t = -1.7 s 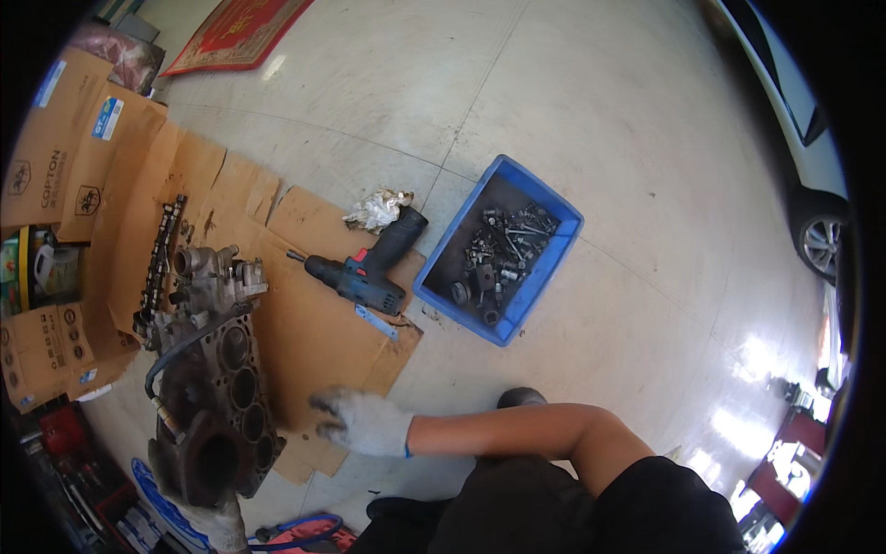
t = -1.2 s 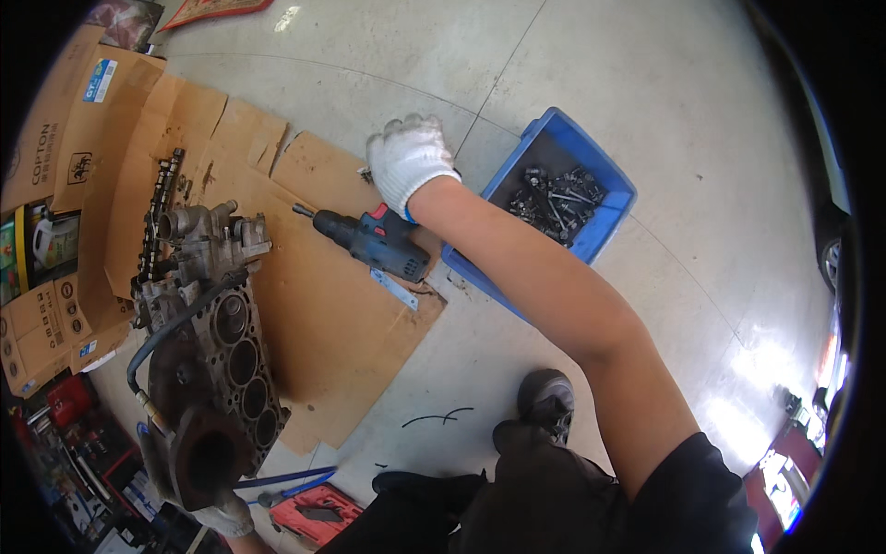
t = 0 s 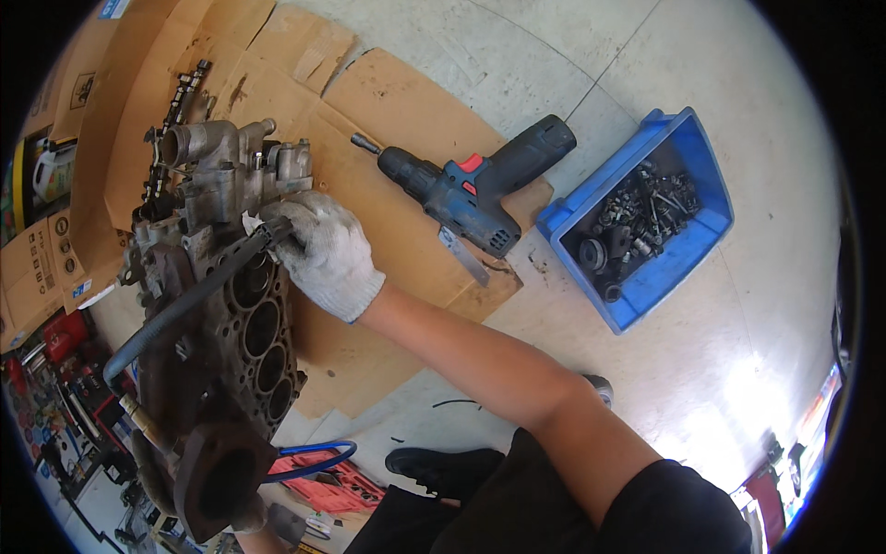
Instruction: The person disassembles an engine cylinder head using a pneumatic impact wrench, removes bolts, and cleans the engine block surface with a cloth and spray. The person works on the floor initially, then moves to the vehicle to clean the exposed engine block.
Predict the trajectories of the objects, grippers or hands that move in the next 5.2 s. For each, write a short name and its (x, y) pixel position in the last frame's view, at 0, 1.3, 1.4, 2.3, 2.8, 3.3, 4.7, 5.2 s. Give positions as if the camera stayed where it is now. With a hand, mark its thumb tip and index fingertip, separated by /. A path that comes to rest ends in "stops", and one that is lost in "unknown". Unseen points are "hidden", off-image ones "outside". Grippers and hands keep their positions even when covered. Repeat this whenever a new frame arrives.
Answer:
engine cylinder head with exhaust manifold: (221, 305) (224, 307) (220, 304) (217, 302) (214, 295) hidden (221, 306) (213, 321)
crumpled dirty white rag: (257, 226) (287, 241) (280, 285) (290, 358) (261, 383) (323, 385) hidden hidden
left hand: (223, 502)/(140, 451) (218, 487)/(147, 447) (219, 484)/(148, 445) (216, 471)/(148, 437) (218, 475)/(146, 441) unknown
right hand: (279, 237)/(273, 213) (289, 254)/(294, 229) (290, 302)/(291, 277) (296, 370)/(300, 354) (262, 391)/(266, 367) (329, 384)/(330, 377) (359, 435)/(361, 425) (302, 552)/(239, 534)

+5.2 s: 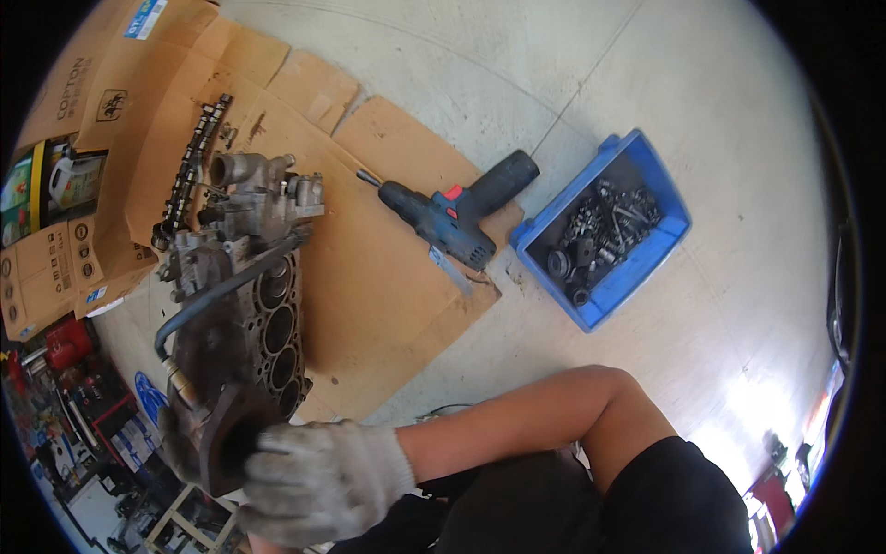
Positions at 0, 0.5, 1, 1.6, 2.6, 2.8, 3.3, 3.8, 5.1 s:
engine cylinder head with exhaust manifold: (242, 312) (120, 413) (185, 445) (218, 389) (198, 417) (228, 403) (250, 410) (306, 383) (314, 384)
pneumatic impact wrench: hidden hidden (189, 485) (201, 454) (213, 392) stops
blue air hose: (150, 396) (150, 396) (150, 396) (162, 446) (168, 399) stops
left hand: (233, 433)/(179, 398) (262, 450)/(188, 435) (373, 466)/(334, 443) (280, 433)/(273, 427) (270, 411)/(292, 376) (271, 409)/(293, 375) (285, 418)/(318, 382) (318, 412)/(341, 392) (391, 408)/(400, 394)
right hand: (304, 515)/(249, 493) (254, 488)/(183, 446) (309, 457)/(198, 405) (298, 442)/(198, 414) (327, 460)/(268, 395) (415, 438)/(427, 327) (466, 367)/(423, 337) (528, 319)/(498, 308) (550, 48)/(562, 25)

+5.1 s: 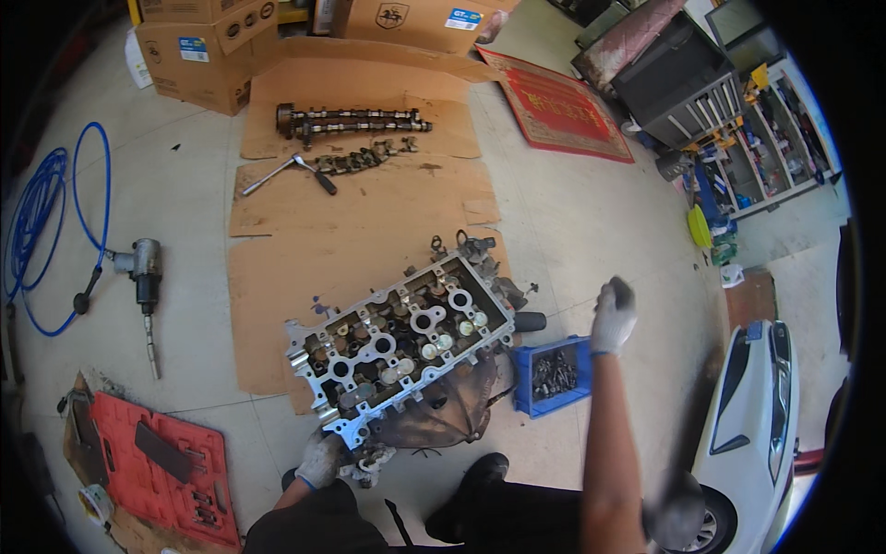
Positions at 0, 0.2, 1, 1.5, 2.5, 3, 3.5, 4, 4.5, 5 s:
blue and black cordless drill: (527, 321) (527, 321) (514, 311) (532, 295) (546, 340) stops
left hand: (342, 430)/(344, 425) (291, 445)/(284, 433) (319, 536)/(285, 488) (391, 508)/(381, 453) unknown
right hand: (608, 286)/(612, 281) (576, 301)/(581, 289) (526, 313)/(525, 296) (548, 315)/(550, 302) unknown

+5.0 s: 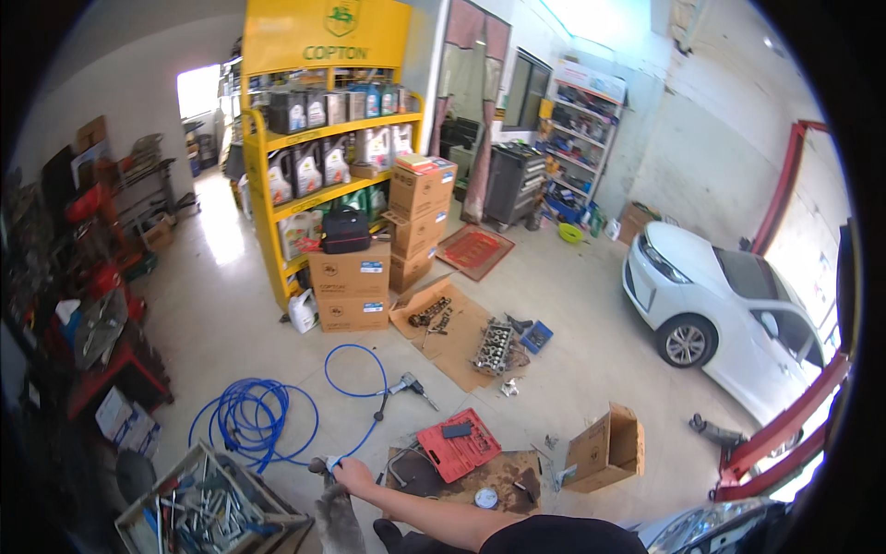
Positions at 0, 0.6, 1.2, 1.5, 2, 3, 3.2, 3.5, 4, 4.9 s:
white paper roll: (63, 311) (63, 311) (63, 311) (63, 311) (63, 311) (63, 311) (63, 311) (59, 316) (62, 322) (132, 232)
left hand: (310, 524)/(321, 510) (230, 552)/(230, 550) (166, 501)/(156, 496) (225, 395)/(222, 395) (231, 391)/(230, 394) (142, 298)/(140, 302) (98, 291)/(92, 293) (65, 312)/(57, 314) (65, 318)/(56, 319) (122, 225)/(127, 229)
right hand: (329, 466)/(337, 473) (311, 526)/(309, 525) (447, 481)/(454, 484) (349, 347)/(353, 348) (324, 304)/(329, 308) (218, 229)/(218, 232) (196, 235)/(197, 237) (162, 253)/(164, 257) (156, 246)/(158, 249) (140, 232)/(142, 243)

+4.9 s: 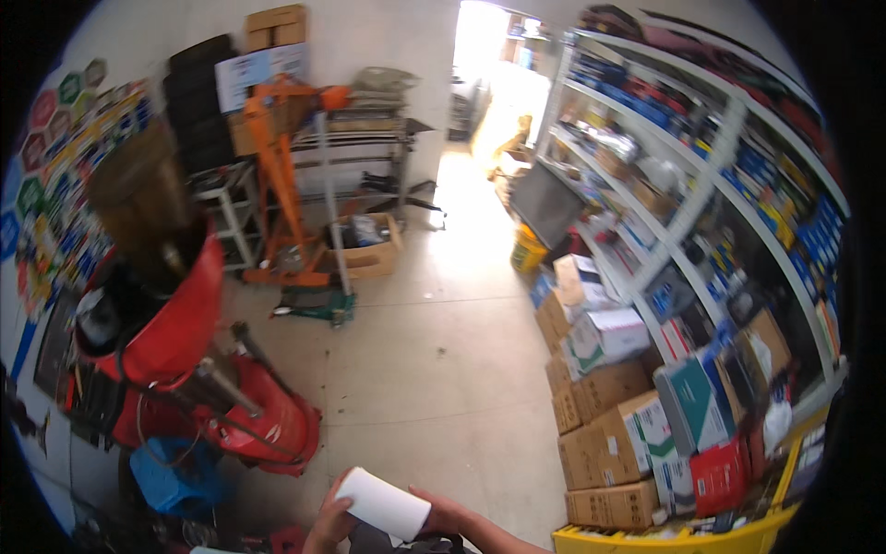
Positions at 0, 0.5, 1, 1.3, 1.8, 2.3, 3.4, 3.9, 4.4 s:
white paper roll: (381, 504) (396, 489) (446, 478) (514, 472) (655, 421) (689, 352) (630, 304) stops
white paper sheet: hidden (457, 439) (529, 432) (545, 447) (633, 461) (655, 473) (622, 407) (601, 358) (507, 375)
left hand: (351, 496)/(360, 474) (346, 463)/(387, 451) (427, 472)/(447, 463) (505, 487)/(500, 458) (622, 459)/(618, 422) (664, 379)/(660, 344) (614, 336)/(606, 312) (576, 363)/(564, 352) (491, 376)/(493, 373)
right hand: (407, 498)/(399, 499) (456, 449)/(440, 446) (523, 438)/(505, 444) (548, 456)/(542, 464) (642, 470)/(637, 477) (655, 492)/(652, 497) (630, 418)/(629, 423) (613, 370)/(610, 374) (501, 381)/(498, 384)

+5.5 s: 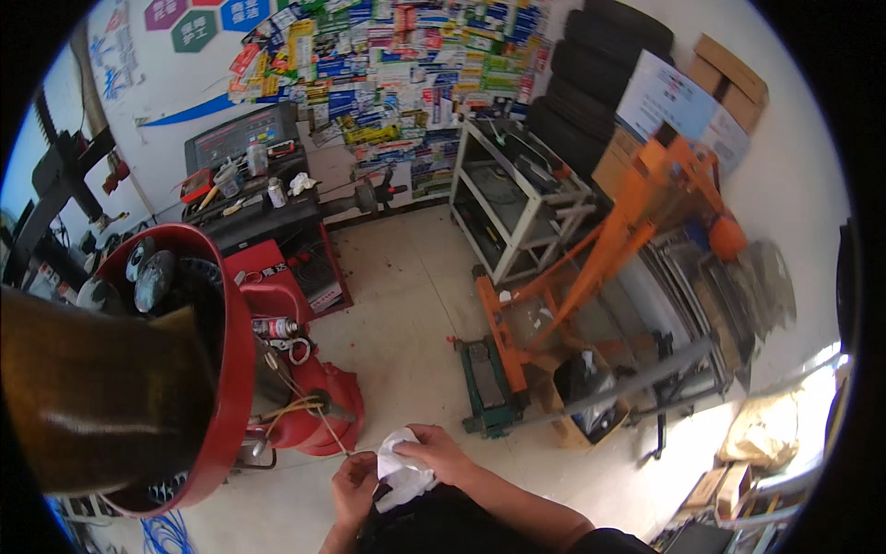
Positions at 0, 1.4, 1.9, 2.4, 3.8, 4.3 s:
white paper sheet: (403, 468) hidden hidden hidden outside outside
red wheeled oil drainer with funnel bowl: (249, 381) (258, 403) (280, 423) (313, 442) (293, 426) (314, 377)
left hand: (378, 472)/(371, 455) (450, 551)/outside outside outside outside (216, 548)/(215, 545)
right hand: (393, 453)/(386, 447) (335, 334)/(327, 334) (406, 421)/(400, 417) (418, 530)/(423, 512) (236, 511)/(247, 502) (266, 461)/(277, 455)

